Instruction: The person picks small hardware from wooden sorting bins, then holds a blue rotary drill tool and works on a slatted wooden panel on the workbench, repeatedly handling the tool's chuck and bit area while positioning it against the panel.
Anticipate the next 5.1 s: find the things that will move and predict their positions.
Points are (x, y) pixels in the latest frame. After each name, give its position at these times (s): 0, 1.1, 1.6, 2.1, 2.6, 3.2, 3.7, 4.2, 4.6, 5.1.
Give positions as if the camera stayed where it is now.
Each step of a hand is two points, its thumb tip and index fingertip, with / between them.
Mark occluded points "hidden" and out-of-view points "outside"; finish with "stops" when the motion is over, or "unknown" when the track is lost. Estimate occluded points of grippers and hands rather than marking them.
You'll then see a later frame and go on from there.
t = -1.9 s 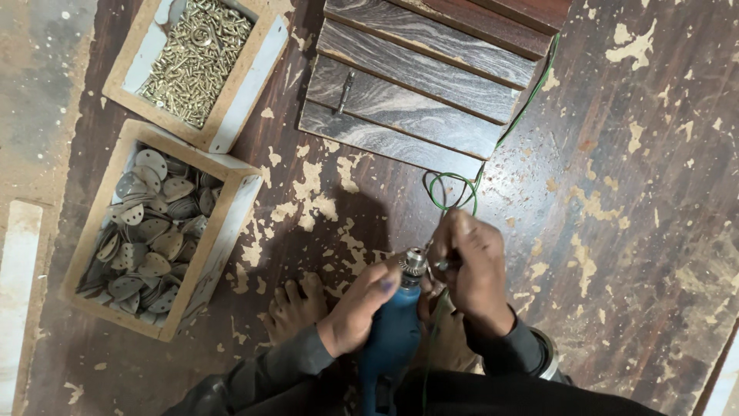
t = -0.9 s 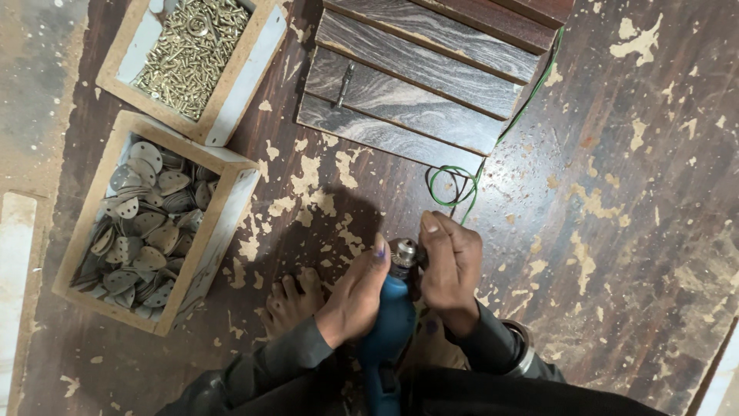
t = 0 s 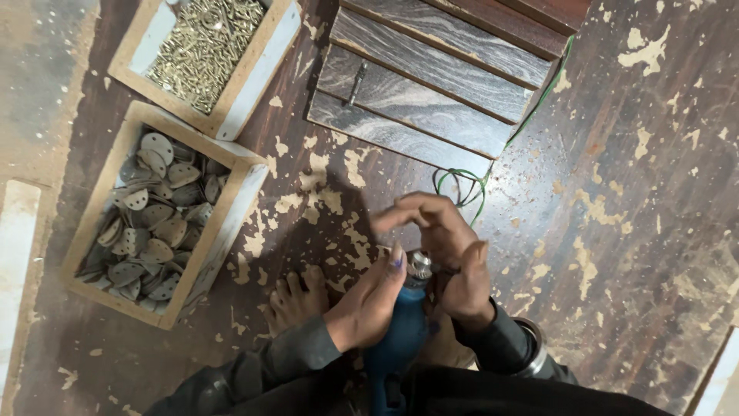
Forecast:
blue electric drill: (400, 330) (398, 270) (402, 267) (397, 276) (391, 286) (390, 307) (394, 280) (385, 258) (384, 281) (382, 289)
left hand: (401, 257)/(410, 275) (393, 232)/(395, 220) (404, 218)/(402, 206) (400, 212)/(396, 201) (385, 225)/(383, 214) (381, 237)/(392, 232) (382, 220)/(387, 228) (386, 205)/(380, 181) (377, 205)/(383, 192) (375, 201)/(385, 191)
right hand: (482, 246)/(402, 207) (420, 228)/(399, 247) (408, 222)/(411, 244) (408, 216)/(421, 234) (419, 233)/(419, 247) (413, 241)/(416, 255) (422, 193)/(423, 236) (406, 195)/(404, 209) (400, 210)/(400, 222) (401, 199)/(410, 225)

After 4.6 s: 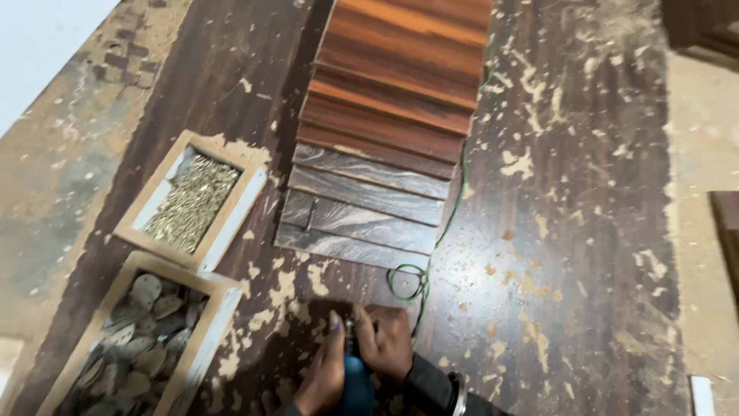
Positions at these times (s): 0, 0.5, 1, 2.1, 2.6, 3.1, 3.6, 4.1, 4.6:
blue electric drill: (356, 384) (355, 392) (354, 358) (370, 359) (369, 365) (369, 360) (366, 370) (370, 379) (370, 384)
metal chuck key: hidden hidden (350, 288) (377, 288) (373, 290) hidden hidden hidden hidden
left hand: (339, 309)/(346, 298) (337, 306)/(348, 298) (303, 288)/(352, 308) (377, 319)/(372, 316) (364, 305)/(373, 322) (355, 303)/(367, 288) (352, 301)/(365, 296) (363, 309)/(388, 314) (366, 309)/(396, 326)
right hand: (357, 310)/(359, 321) (358, 301)/(370, 323) (381, 325)/(341, 338) (391, 314)/(369, 308) (369, 251)/(387, 283) (362, 266)/(385, 293) (362, 278)/(384, 306) (358, 295)/(390, 316) (370, 294)/(392, 322)

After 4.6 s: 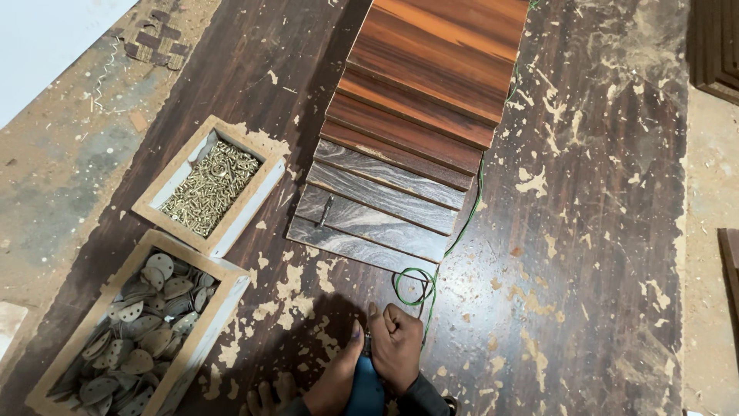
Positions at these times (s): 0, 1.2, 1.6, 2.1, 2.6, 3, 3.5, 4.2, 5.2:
blue electric drill: (366, 391) (354, 384) (357, 394) (362, 410) outside (359, 415) outside outside (383, 382)
metal chuck key: hidden (371, 314) (380, 319) (392, 333) (391, 333) (389, 334) (396, 344) hidden hidden
left hand: (369, 316)/(396, 335) (331, 317)/(362, 339) (343, 323)/(373, 354) (351, 333)/(386, 369) (353, 342)/(393, 386) (351, 342)/(381, 354) (359, 350)/(394, 388) (373, 371)/(378, 382) (385, 356)/(372, 359)
right hand: (374, 301)/(394, 331) (436, 304)/(422, 295) (380, 326)/(382, 325) (406, 307)/(395, 324) (381, 305)/(386, 336) (393, 332)/(388, 329) (404, 340)/(400, 339) (416, 329)/(425, 360) (394, 377)/(434, 375)

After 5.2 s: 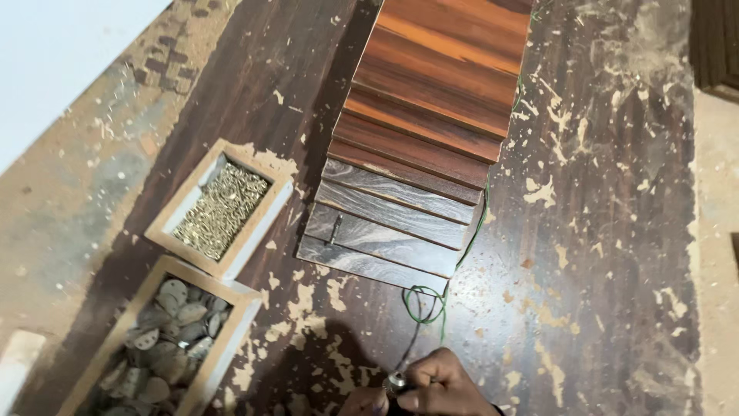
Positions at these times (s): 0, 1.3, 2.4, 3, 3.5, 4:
blue electric drill: (395, 400) outside outside (361, 380) (380, 383) (384, 363)
metal chuck key: hidden hidden (384, 336) (336, 297) (357, 310) (326, 340)
left hand: (397, 372)/(383, 376) (362, 367)/(362, 384) (357, 377)/(377, 397) (347, 337)/(359, 347) (337, 353)/(344, 359) (323, 325)/(334, 334)
right hand: (408, 396)/(447, 393) (395, 359)/(384, 371) (424, 326)/(378, 302) (369, 409)/(355, 337) outside/(361, 384) (406, 397)/(369, 319)

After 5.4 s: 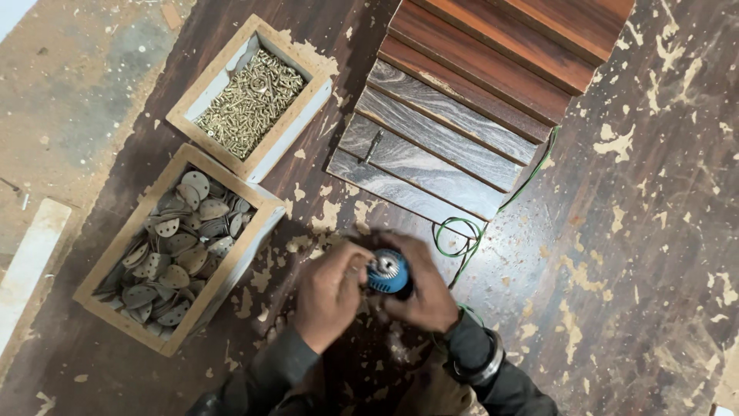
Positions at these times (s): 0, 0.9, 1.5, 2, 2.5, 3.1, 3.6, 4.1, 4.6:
blue electric drill: (388, 273) (385, 284) (393, 272) (382, 282) (408, 332) (385, 274) (400, 289) (396, 308) (399, 329)
metal chuck key: (368, 265) (373, 273) (381, 263) (370, 265) (449, 331) (431, 233) (449, 246) hidden hidden
left hand: (364, 257)/(370, 259) (357, 268)/(373, 258) (371, 253)/(378, 251) (369, 259)/(371, 257) (352, 317)/(410, 280) (404, 301)/(388, 247) (408, 322)/(386, 264) (403, 349)/(405, 283) (397, 342)/(420, 303)
right hand: (377, 297)/(381, 237) (362, 275)/(376, 259) (372, 266)/(397, 209) (363, 274)/(369, 260) (422, 347)/(412, 326) (492, 267)/(472, 214) (464, 220)/(455, 251) (449, 251)/(465, 278) (439, 232)/(447, 270)

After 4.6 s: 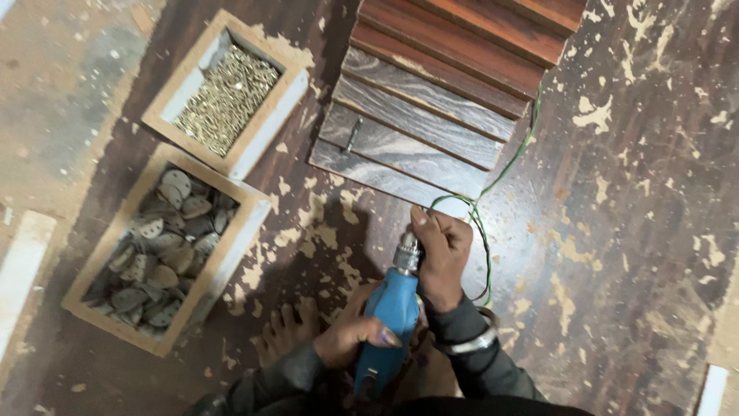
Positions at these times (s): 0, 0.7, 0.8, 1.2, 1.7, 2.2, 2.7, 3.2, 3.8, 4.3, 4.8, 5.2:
blue electric drill: (391, 314) (378, 310) (383, 299) (383, 276) (391, 294) (390, 298) (390, 309) (390, 294) (385, 286) (382, 312) (378, 273) (388, 279)
metal chuck key: hidden hidden hidden hidden hidden hidden hidden (443, 243) (411, 252) (407, 252) (386, 219) hidden
left hand: (389, 327)/(412, 289) (344, 276)/(388, 282) (323, 268)/(398, 281) (369, 279)/(390, 286) (386, 320)/(386, 320) (385, 330)/(386, 338) (379, 344)/(384, 351) (378, 324)/(381, 342) (401, 303)/(395, 256) (393, 293)/(403, 288) (379, 247)/(380, 236) (375, 242)/(377, 216)
right hand: (420, 215)/(432, 251) (439, 219)/(453, 254) (455, 210)/(465, 247) (455, 217)/(469, 248) (464, 222)/(470, 257) (437, 218)/(411, 224) (420, 233)/(395, 233) (450, 243)/(448, 234) (419, 253)/(417, 247) (434, 264)/(417, 228) (384, 307)/(367, 236) (380, 309)/(383, 261)

